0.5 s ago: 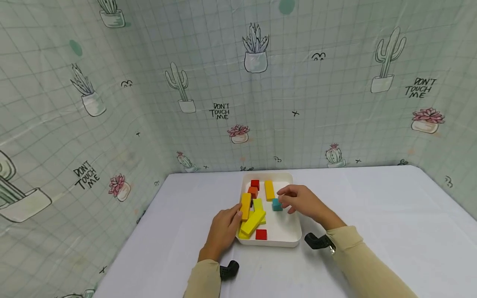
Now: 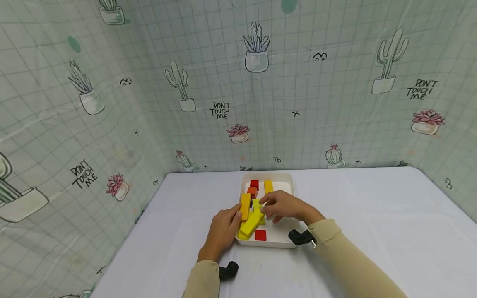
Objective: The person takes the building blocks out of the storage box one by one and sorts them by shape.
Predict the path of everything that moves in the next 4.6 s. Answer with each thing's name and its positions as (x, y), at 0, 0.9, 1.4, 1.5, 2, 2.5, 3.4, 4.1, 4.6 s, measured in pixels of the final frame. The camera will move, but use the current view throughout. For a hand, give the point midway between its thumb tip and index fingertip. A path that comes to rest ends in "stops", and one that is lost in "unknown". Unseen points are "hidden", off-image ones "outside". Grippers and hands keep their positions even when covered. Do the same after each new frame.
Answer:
bright yellow rectangular block: (252, 223) (251, 222) (253, 218) (255, 216) (258, 215) (266, 208) (291, 197) (304, 194) (312, 197)
right hand: (262, 207) (259, 211) (261, 204) (261, 202) (262, 201) (269, 193) (293, 185) (306, 183) (313, 187)

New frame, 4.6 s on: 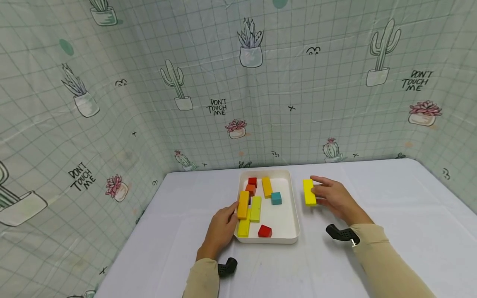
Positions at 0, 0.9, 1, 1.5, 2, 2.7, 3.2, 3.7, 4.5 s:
right hand: (311, 182) (305, 185) (305, 185) (308, 186) (309, 185) (297, 181) (275, 182) (260, 190) (248, 196)

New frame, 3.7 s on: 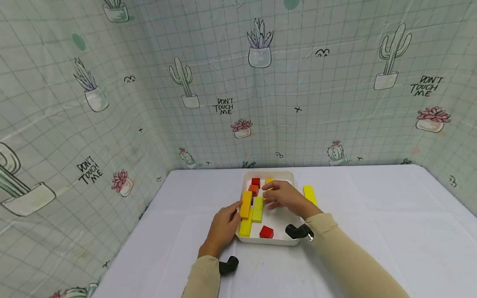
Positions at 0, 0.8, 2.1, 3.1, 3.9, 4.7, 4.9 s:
orange-yellow rectangular block: (246, 204) (246, 204) (244, 206) (246, 207) (253, 196) (272, 192) (281, 189)
right hand: (265, 190) (251, 196) (250, 199) (249, 198) (257, 187) (275, 182) (284, 180)

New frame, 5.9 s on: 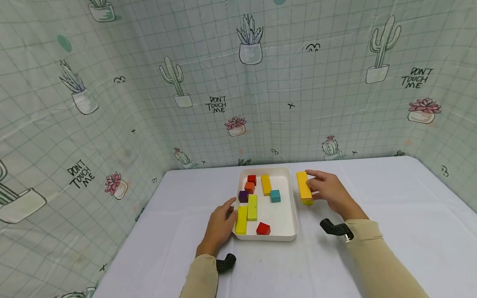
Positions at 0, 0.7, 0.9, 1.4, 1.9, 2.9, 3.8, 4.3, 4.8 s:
orange-yellow rectangular block: (304, 186) (319, 186) (318, 189) (317, 191) stops
right hand: (307, 176) (322, 177) (322, 181) (319, 184) (319, 185) (320, 181) (282, 184) (266, 190) (257, 196)

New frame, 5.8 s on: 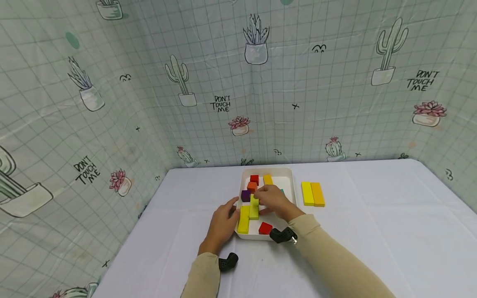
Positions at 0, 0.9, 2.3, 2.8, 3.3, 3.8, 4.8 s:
pale yellow rectangular block: (254, 207) (254, 207) (253, 210) (253, 207) (261, 200) (270, 193) (297, 189)
right hand: (256, 194) (259, 194) (256, 199) (257, 195) (265, 189) (275, 184) (302, 179)

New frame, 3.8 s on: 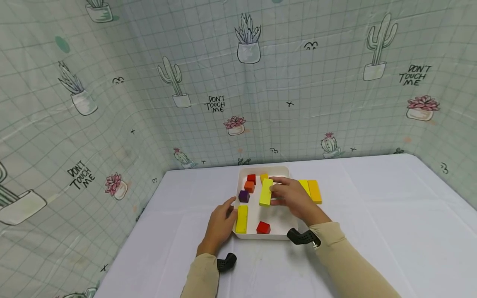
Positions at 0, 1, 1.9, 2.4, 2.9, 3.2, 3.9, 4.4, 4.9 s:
pale yellow rectangular block: (266, 192) (293, 187) (316, 183) (324, 186) (329, 188) (327, 191) stops
right hand: (272, 182) (298, 177) (320, 175) (328, 177) (332, 180) (329, 182) (326, 183) stops

